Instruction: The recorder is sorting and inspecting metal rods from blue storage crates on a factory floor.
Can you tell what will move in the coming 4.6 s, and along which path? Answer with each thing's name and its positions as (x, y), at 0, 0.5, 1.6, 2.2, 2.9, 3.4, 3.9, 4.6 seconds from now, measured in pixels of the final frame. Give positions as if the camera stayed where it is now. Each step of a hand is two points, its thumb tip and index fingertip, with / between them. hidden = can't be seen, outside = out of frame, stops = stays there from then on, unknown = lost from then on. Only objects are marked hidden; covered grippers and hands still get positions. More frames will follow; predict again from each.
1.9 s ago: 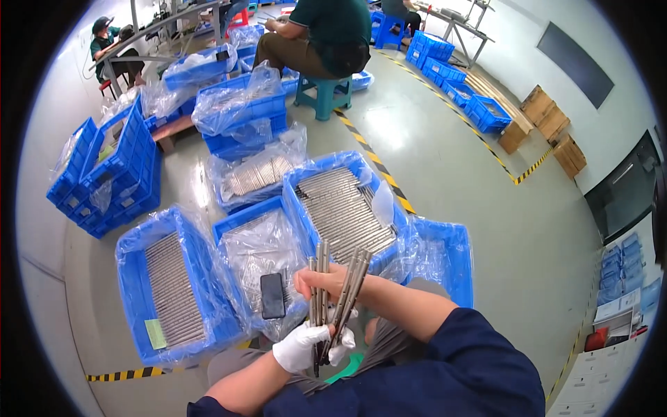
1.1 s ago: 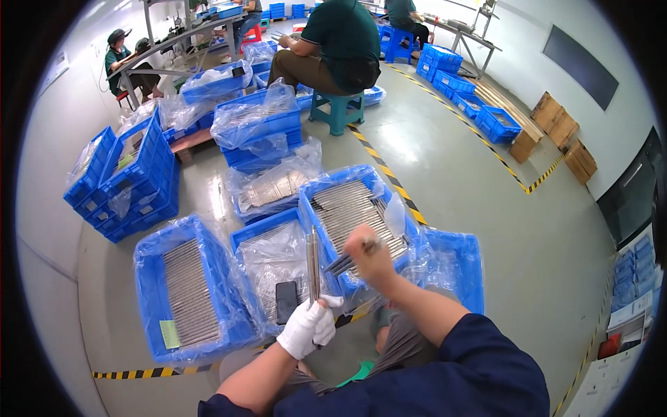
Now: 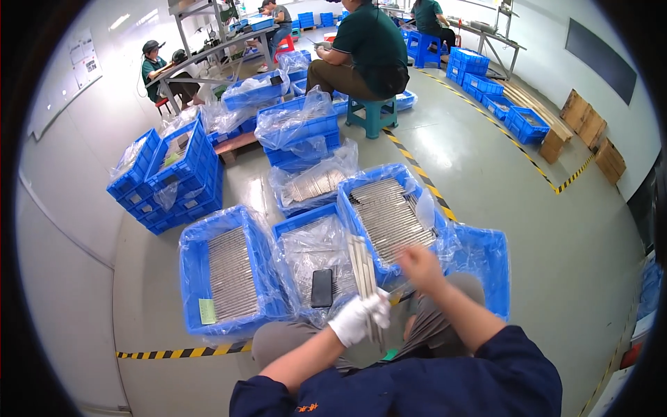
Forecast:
bundle of steel rods: (367, 290) (411, 319) (403, 287) (373, 254) (334, 241) (336, 248) (342, 243) (345, 250)
left hand: (378, 294)/(383, 296) (423, 336)/(426, 340) (370, 298)/(398, 295) (388, 280)/(395, 287) (347, 263)/(354, 272) (349, 272)/(352, 267) (351, 271)/(355, 272) (345, 277)/(346, 280)
right hand: (395, 261)/(391, 256) (377, 298)/(369, 309) (402, 253)/(402, 260) (363, 239)/(360, 246) (370, 272)/(353, 269) (387, 213)/(377, 204) (392, 211)/(384, 199) (398, 228)/(388, 212)

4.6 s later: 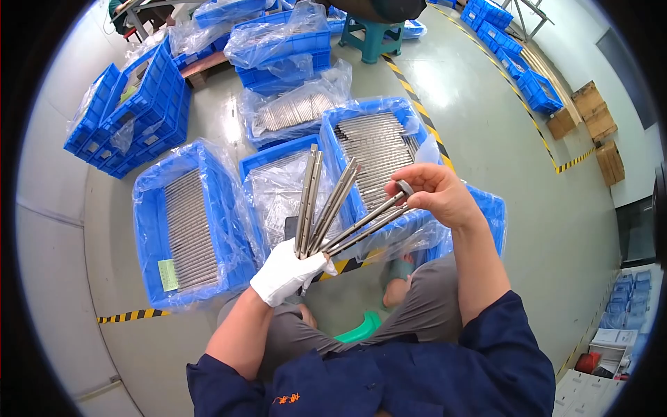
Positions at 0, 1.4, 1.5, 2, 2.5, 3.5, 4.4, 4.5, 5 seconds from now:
bundle of steel rods: (328, 217) (351, 246) (351, 246) (352, 250) (357, 257) (366, 275) (319, 241) (325, 243) (380, 209)
small metal ring gauge: (404, 189) (391, 206) (391, 207) (404, 203) (406, 213) (401, 201) hidden hidden hidden
left hand: (326, 257)/(327, 257) (337, 275)/(345, 269) (339, 277)/(344, 271) (344, 281)/(347, 277) (346, 284)/(351, 280) (359, 307)/(365, 299) (346, 262)/(348, 265) (345, 263)/(346, 265) (295, 221)/(322, 218)
right hand: (407, 201)/(395, 174) (395, 221)/(383, 200) (396, 219)/(384, 199) (405, 219)/(394, 190) (407, 226)/(395, 199) (407, 210)/(393, 189) (391, 192)/(387, 186) (361, 223)/(350, 210) (350, 214)/(361, 218)

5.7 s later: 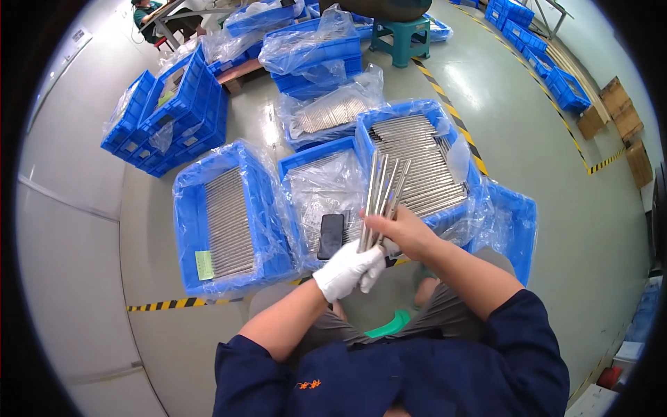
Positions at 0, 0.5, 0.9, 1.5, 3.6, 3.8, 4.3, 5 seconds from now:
bundle of steel rods: (379, 206) (352, 201) (362, 205) (360, 206) (384, 244) (384, 247) (380, 248) (388, 249)
small metal ring gauge: hidden hidden (422, 169) (414, 169) (418, 186) (421, 192) (421, 201) (426, 202)
left hand: (385, 249)/(391, 254) (358, 233)/(363, 244) (362, 241)/(364, 251) (363, 246)/(363, 256) (367, 269)/(363, 282) (368, 270)/(362, 284) (367, 270)/(360, 285) (377, 280)/(365, 292)
right hand: (374, 214)/(371, 217) (403, 219)/(382, 211) (424, 170)/(412, 153) (419, 179)/(411, 157) (422, 191)/(410, 178) (424, 203)/(413, 186) (425, 208)/(415, 190) (429, 212)/(419, 190)

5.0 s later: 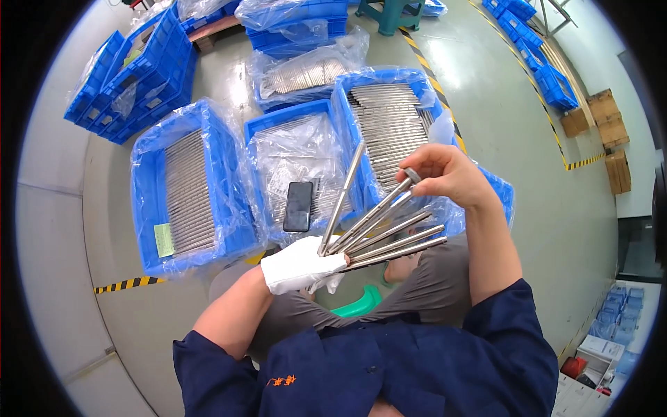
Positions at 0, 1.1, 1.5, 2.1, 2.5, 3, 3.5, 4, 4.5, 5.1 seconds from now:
bundle of steel rods: (365, 225) (227, 154) (178, 183) (200, 166) (194, 168) hidden hidden hidden hidden hidden
small metal ring gauge: (412, 175) (450, 123) (434, 131) (413, 144) (399, 150) (395, 154) (376, 164) (384, 168) (564, 361) (548, 293)
left hand: (353, 260)/(339, 273) (230, 201)/(223, 173) (162, 194)/(167, 183) (196, 170)/(195, 156) (205, 172)/(199, 154) (200, 167)/(206, 160) (202, 157)/(202, 153) (197, 172)/(201, 165) (402, 212)/(404, 202) (421, 178)/(418, 164)
right hand: (415, 187)/(405, 161) (453, 129)/(445, 115) (435, 135)/(429, 121) (413, 145)/(407, 133) (402, 159)/(395, 142) (393, 163)/(389, 148) (375, 171)/(370, 157) (382, 179)/(376, 161) (575, 361)/(589, 382) (561, 297)/(570, 298)

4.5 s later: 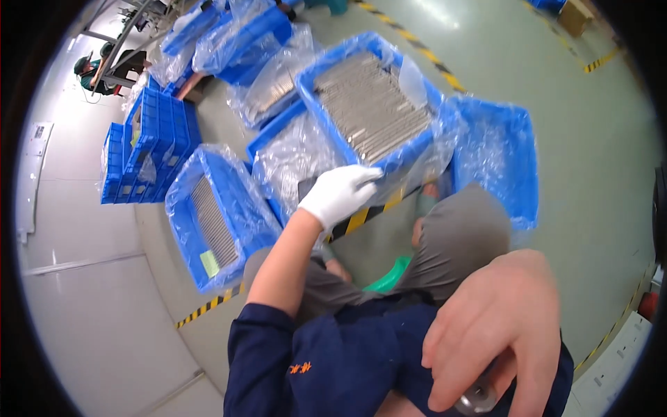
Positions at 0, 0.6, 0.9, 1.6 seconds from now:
small metal ring gauge: (476, 398) (514, 258) (497, 241) hidden
bundle of steel rods: (394, 138) (394, 138) (418, 134) (415, 140)
left hand: (371, 186)/(375, 175) (408, 140)/(404, 126) (434, 139)/(422, 120) (430, 145)/(422, 136)
right hand: (516, 401)/outside (545, 262)/(546, 268) (535, 247)/(517, 249) (484, 245)/(450, 218)

